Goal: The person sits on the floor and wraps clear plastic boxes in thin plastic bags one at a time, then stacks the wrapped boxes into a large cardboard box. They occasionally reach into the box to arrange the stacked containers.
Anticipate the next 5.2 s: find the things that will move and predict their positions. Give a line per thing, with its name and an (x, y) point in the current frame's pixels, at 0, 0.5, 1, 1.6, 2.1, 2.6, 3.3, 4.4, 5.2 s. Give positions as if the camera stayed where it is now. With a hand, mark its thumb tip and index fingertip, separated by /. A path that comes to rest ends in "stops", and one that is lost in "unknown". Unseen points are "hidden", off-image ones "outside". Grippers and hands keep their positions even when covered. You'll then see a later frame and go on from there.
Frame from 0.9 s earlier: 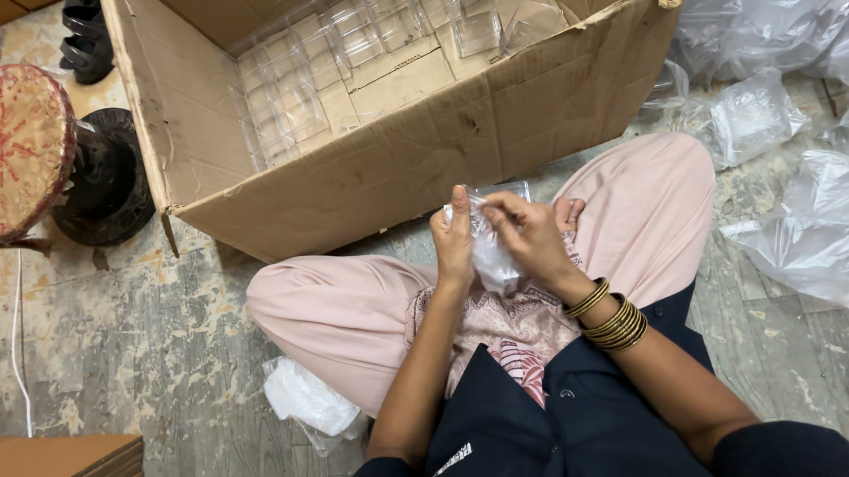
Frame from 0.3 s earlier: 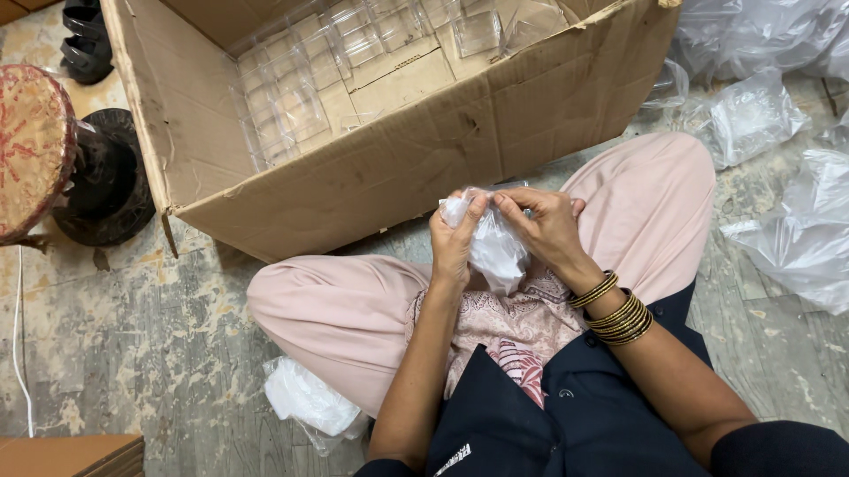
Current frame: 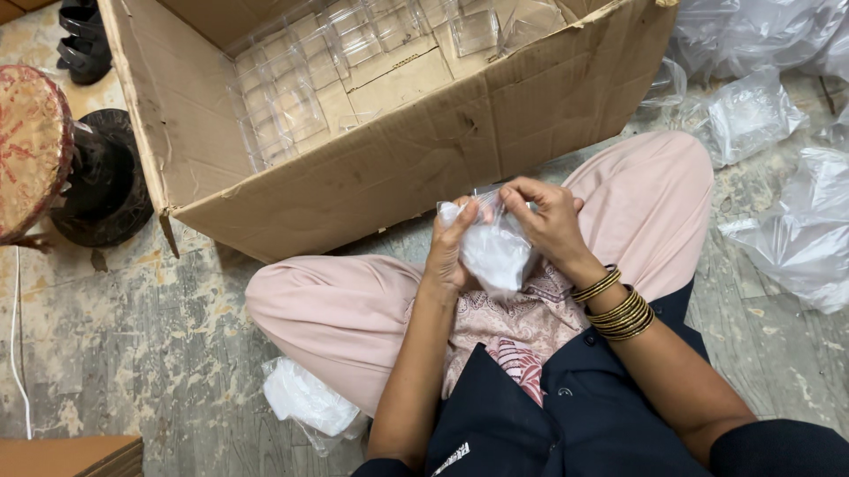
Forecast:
bunch of white plastic bags: (491, 252) (500, 257) (474, 249) (478, 247) (409, 211) (274, 188) (304, 160) (279, 159) (298, 165)
thin clear plastic bag: (494, 220) (506, 229) (481, 228) (551, 218) hidden hidden hidden hidden hidden
clear plastic box: (475, 32) (475, 32) (475, 32) (475, 32) (475, 32) (475, 32) (435, 19) (253, 82) (256, 87)
left hand: (473, 206)/(481, 205) (479, 221)/(474, 215) (464, 186)/(469, 192) (471, 194)/(482, 198) (390, 132)/(381, 104) (292, 93)/(292, 96) (279, 101)/(283, 97) (214, 92)/(251, 79) (279, 101)/(264, 81)
right hand: (511, 189)/(505, 196) (538, 199)/(522, 171) (500, 192)/(490, 185) (618, 159)/(598, 168) unknown

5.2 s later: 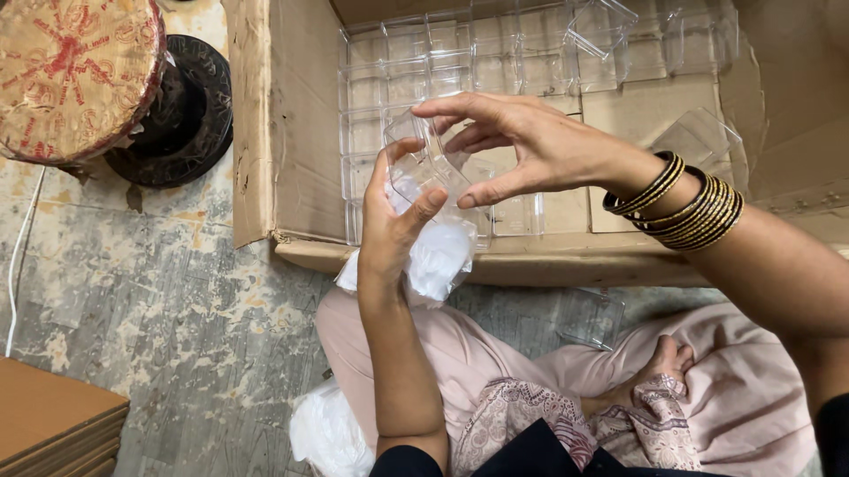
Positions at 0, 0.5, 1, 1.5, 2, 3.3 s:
bunch of white plastic bags: (432, 257) (434, 257) (436, 257) (419, 260) (426, 253) (415, 267)
clear plastic box: (427, 166) (427, 162) (426, 166) (516, 208) (608, 313) (413, 161)
left hand: (447, 191)/(421, 139) (441, 192)/(422, 145) (446, 194)/(423, 144) (421, 204)/(396, 134) (438, 176)/(437, 171) (384, 213)/(433, 152)
right hand: (471, 206)/(423, 106) (470, 210)/(421, 106) (468, 212)/(422, 113) (542, 257)/(577, 121) (601, 352)/(606, 298) (454, 181)/(449, 79)

